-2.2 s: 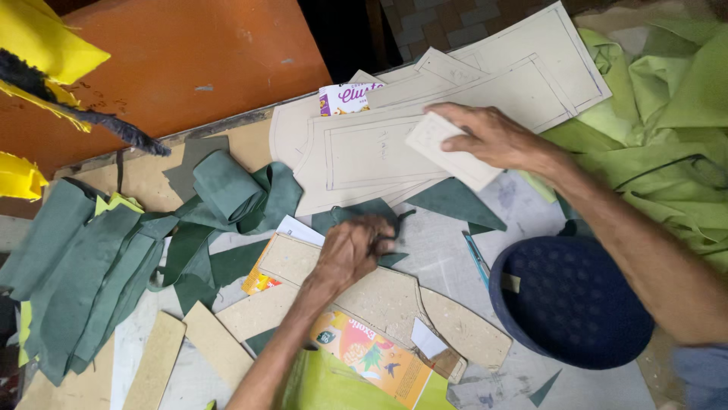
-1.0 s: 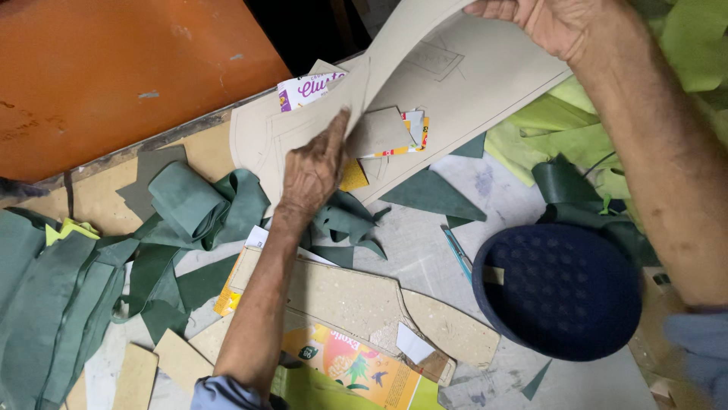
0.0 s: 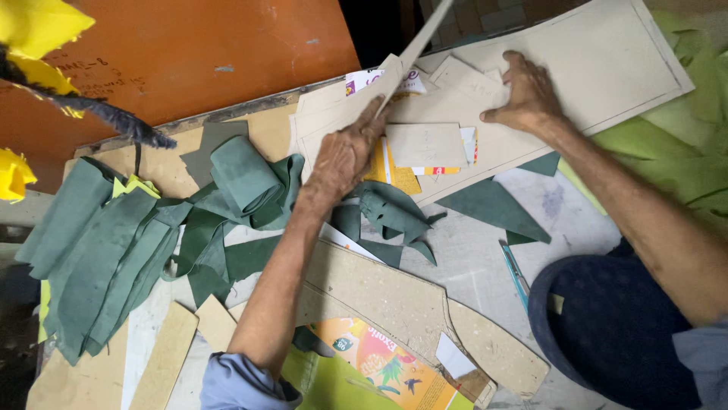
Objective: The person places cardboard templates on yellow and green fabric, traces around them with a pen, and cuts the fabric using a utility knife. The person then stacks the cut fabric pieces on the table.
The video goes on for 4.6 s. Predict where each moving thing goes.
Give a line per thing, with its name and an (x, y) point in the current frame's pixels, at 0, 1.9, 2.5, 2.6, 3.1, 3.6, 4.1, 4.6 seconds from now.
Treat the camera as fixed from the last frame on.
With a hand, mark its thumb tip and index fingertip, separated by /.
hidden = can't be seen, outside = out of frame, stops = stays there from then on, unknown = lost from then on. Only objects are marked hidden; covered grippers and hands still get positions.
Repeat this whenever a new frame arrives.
large sleeve-shaped cardboard template: (500, 97) hidden (393, 132) (398, 135) (531, 99) (663, 183) outside outside
long pointed cardboard template: (392, 74) (431, 104) (401, 161) (406, 165) (499, 148) (586, 298) outside outside
medium rectangular cardboard template: (358, 102) (395, 130) (393, 168) (407, 172) (482, 165) (571, 337) outside outside
purple cereal-box template: (381, 83) (398, 98) (374, 112) (387, 113) (475, 87) (385, 280) outside outside
bunch of small yellow printed templates: (421, 150) (449, 129) hidden hidden hidden hidden hidden outside
ragged dark green fabric scrap: (392, 213) (392, 213) (392, 213) (392, 213) (481, 235) (530, 387) outside outside
left hand: (362, 137)/(384, 102) (403, 184)/(421, 139) (471, 188)/(456, 158) (497, 199)/(481, 172) outside outside outside outside

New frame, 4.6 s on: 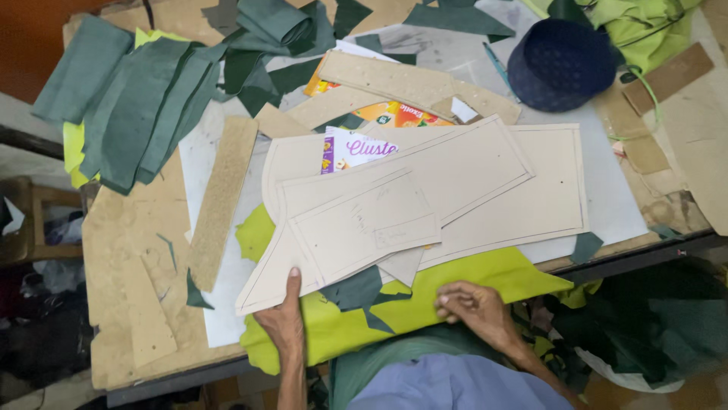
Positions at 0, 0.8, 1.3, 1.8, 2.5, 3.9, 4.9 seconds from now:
large sleeve-shaped cardboard template: (455, 211) (462, 219) (453, 236) (438, 200) stops
long pointed cardboard template: (398, 205) (368, 209) (348, 214) (435, 130) (586, 161) (569, 172) (540, 176)
medium rectangular cardboard template: (364, 225) (334, 245) (330, 244) (386, 91) (585, 106) (573, 70) (523, 96)
small rectangular card template: (406, 233) (383, 236) (396, 190) hidden hidden hidden hidden
purple cereal-box template: (358, 151) (330, 166) (328, 173) (328, 173) (328, 173) (328, 173) (387, 188)
bunch of small yellow printed templates: (404, 264) (378, 275) (372, 280) (372, 280) (350, 224) (586, 132) (548, 141)
ragged dark green fabric scrap: (362, 294) (333, 311) (303, 279) stops
left hand: (295, 271)/(273, 266) (287, 283)/(258, 281) (293, 283)/(244, 275) (240, 226)/(192, 205) (345, 242)/(334, 193) (368, 208)/(307, 196) (382, 212)/(330, 169)
right hand: (442, 297)/(438, 289) (399, 245)/(399, 214) (413, 191)/(416, 183) (445, 97)/(470, 19) (608, 154)/(595, 122) (596, 144)/(604, 108) (563, 151)/(560, 121)

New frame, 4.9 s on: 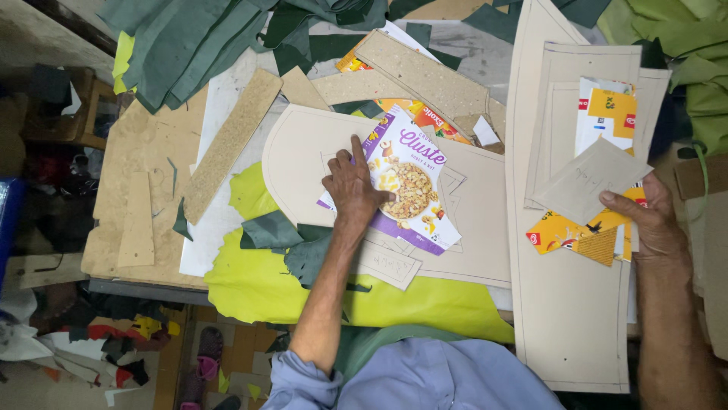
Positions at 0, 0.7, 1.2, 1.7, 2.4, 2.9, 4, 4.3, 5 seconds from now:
large sleeve-shaped cardboard template: (455, 211) (455, 211) (455, 211) (455, 211) (455, 211) (455, 211) (455, 211) (455, 211) (439, 215)
long pointed cardboard template: (569, 216) (504, 238) (606, 252) (522, 223) (581, 270) (538, 237) (548, 240) (496, 216) (582, 204)
medium rectangular cardboard template: (582, 125) (494, 74) (726, 83) (633, 45) (670, 80) (553, 100) (624, 92) (561, 54) (664, 50)
purple cereal-box template: (400, 182) (497, 181) (668, 198) (576, 164) (618, 277) (578, 291) (572, 287) (515, 259) (605, 255)
bunch of small yellow printed templates: (591, 182) (550, 225) (727, 92) (620, 67) hidden hidden hidden hidden hidden
trapezoid cardboard template: hidden (358, 196) (412, 191) (451, 81) (617, 182) (541, 203) (583, 193) (564, 162) (597, 157)
bunch of small beige templates: (389, 262) (389, 262) (389, 262) (389, 262) (396, 199) (406, 207) (394, 156) (507, 146) (655, 159)
left hand: (393, 202)/(354, 144) (456, 143)/(453, 107) (386, 205)/(385, 128) (406, 109)/(390, 78) (373, 257)/(388, 230) (404, 226)/(360, 158) (364, 186)/(355, 150) (474, 183)/(443, 157) (298, 190)/(280, 176)
right hand: (604, 198)/(613, 165) (548, 175)/(549, 133) (674, 210)/(690, 172) (602, 172)/(615, 138) (630, 219)/(669, 184) (570, 226)/(593, 184) (602, 224)/(614, 196) (566, 192)/(559, 169) (641, 198)/(675, 169)

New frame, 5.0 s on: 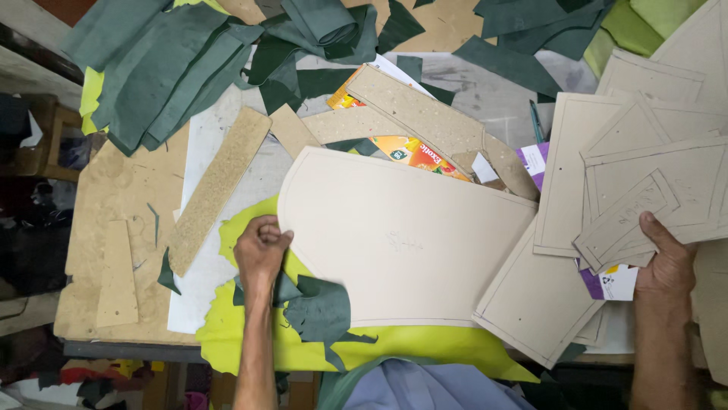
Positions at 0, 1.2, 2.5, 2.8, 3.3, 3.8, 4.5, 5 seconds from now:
large sleeve-shaped cardboard template: (438, 245) (511, 283) outside (383, 29) stops
long pointed cardboard template: (580, 228) (445, 253) (363, 15) (363, 30) stops
medium rectangular cardboard template: (648, 80) (400, 214) (307, 18) (306, 23) (306, 23) (306, 23) hidden hidden
purple cereal-box template: (609, 279) (432, 319) (385, 52) (382, 47) stops
trapezoid cardboard template: (591, 182) (455, 270) (367, 10) outside outside outside hidden hidden
bunch of small beige templates: (648, 182) (474, 250) outside outside outside outside outside hidden
long template with orange printed back: (415, 154) (415, 154) (415, 154) (415, 154) (418, 150) (433, 162) (410, 252) (546, 252)
ragged dark green fabric scrap: (309, 307) (309, 307) (309, 307) (309, 307) (309, 307) (309, 307) (280, 297) (250, 198)
wide brown cardboard strip template: (421, 114) (421, 114) (421, 114) (421, 94) (415, 82) (433, 88) stops
curved brown cardboard strip template: (353, 125) (353, 125) (353, 125) (386, 104) (407, 111) (419, 124) stops
left hand: (292, 231)/(273, 217) (436, 284)/(410, 260) (355, 37)/(352, 40) (361, 121)/(354, 116) (454, 209)/(439, 158) (389, 220)/(391, 205) (306, 293)/(279, 273) (231, 182)/(228, 164)
right hand: (639, 220)/(669, 189) (485, 256)/(498, 198) (481, 186)/(508, 142) (481, 144)/(505, 103) (475, 150)/(497, 98) (513, 132)/(532, 102) (492, 256)/(487, 244) (597, 331)/(607, 311)

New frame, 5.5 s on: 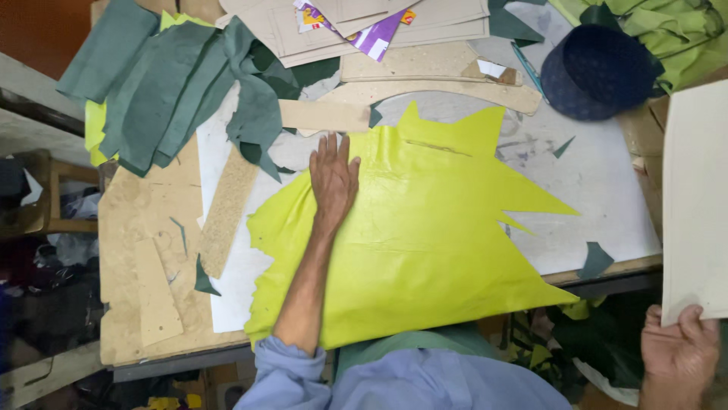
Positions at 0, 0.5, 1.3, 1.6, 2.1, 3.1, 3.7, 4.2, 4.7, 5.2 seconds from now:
long template with orange printed back: (696, 199) outside (429, 216) (405, 202) (380, 231) (421, 200) (416, 201) (430, 197) (403, 205) (403, 205)
round navy blue basket: (598, 73) (598, 73) (598, 73) (598, 73) (598, 73) (598, 73) (598, 73) (598, 73) (635, 62) (663, 64)
short brown cardboard strip: (324, 116) (323, 85) stops
left hand: (358, 162)/(345, 139) (482, 190)/(450, 158) (311, 201)/(301, 173) (310, 216)/(311, 197) (366, 239)/(334, 207) (366, 235)/(340, 209) (371, 235)/(343, 206) (394, 227)/(388, 209) (438, 228)/(419, 195) (444, 228)/(426, 192)
right hand: (685, 304)/(695, 288) outside (508, 230)/(510, 210) (484, 216)/(498, 196) (437, 299)/(432, 293) (511, 242)/(508, 214) (506, 245)/(504, 217) (526, 239)/(522, 212) (622, 87)/(642, 69) (561, 57)/(563, 38)

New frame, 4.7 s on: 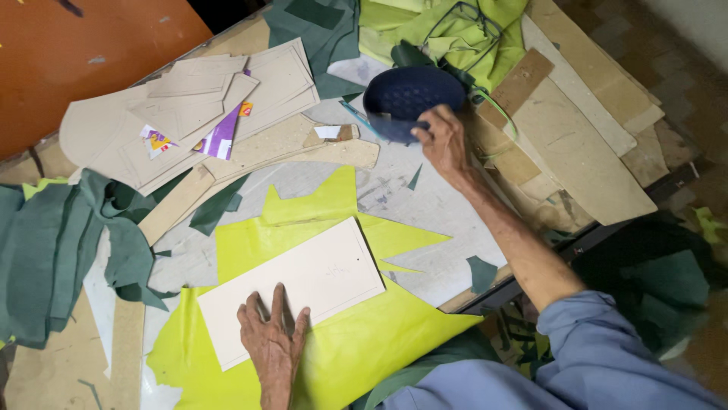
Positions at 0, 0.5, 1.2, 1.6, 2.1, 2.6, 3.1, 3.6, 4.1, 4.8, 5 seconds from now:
long template with orange printed back: (292, 293) (292, 293) (292, 293) (292, 293) (292, 293) (292, 293) (292, 293) (242, 343) (245, 328) stops
lime yellow fabric sheet: (313, 307) (313, 307) (313, 307) (313, 307) (313, 307) (313, 307) (313, 307) (289, 338) (258, 354) stops
light blue utility knife: (356, 116) (356, 116) (387, 185) (410, 237) (346, 254) (367, 303) (399, 319) (386, 265) (248, 284) (205, 298) (228, 291)
round navy blue basket: (414, 104) (385, 149) stops
left hand: (307, 312)/(277, 288) (314, 309)/(283, 283) (315, 293)/(320, 248) (314, 294)/(312, 275) (338, 308)/(329, 260) (344, 318)/(339, 267) (330, 313)/(319, 277) (298, 327)/(285, 297) (226, 359)/(204, 336) (222, 355)/(189, 339) (222, 358)/(189, 340)
right hand: (413, 127)/(418, 110) (356, 118)/(350, 103) (375, 139)/(373, 121) (405, 220)/(409, 216) (343, 251)/(344, 238) (364, 297)/(364, 279) (428, 335)/(394, 316) (380, 267)/(388, 251) (254, 288)/(222, 285) (188, 324)/(160, 323) (206, 313)/(183, 312)

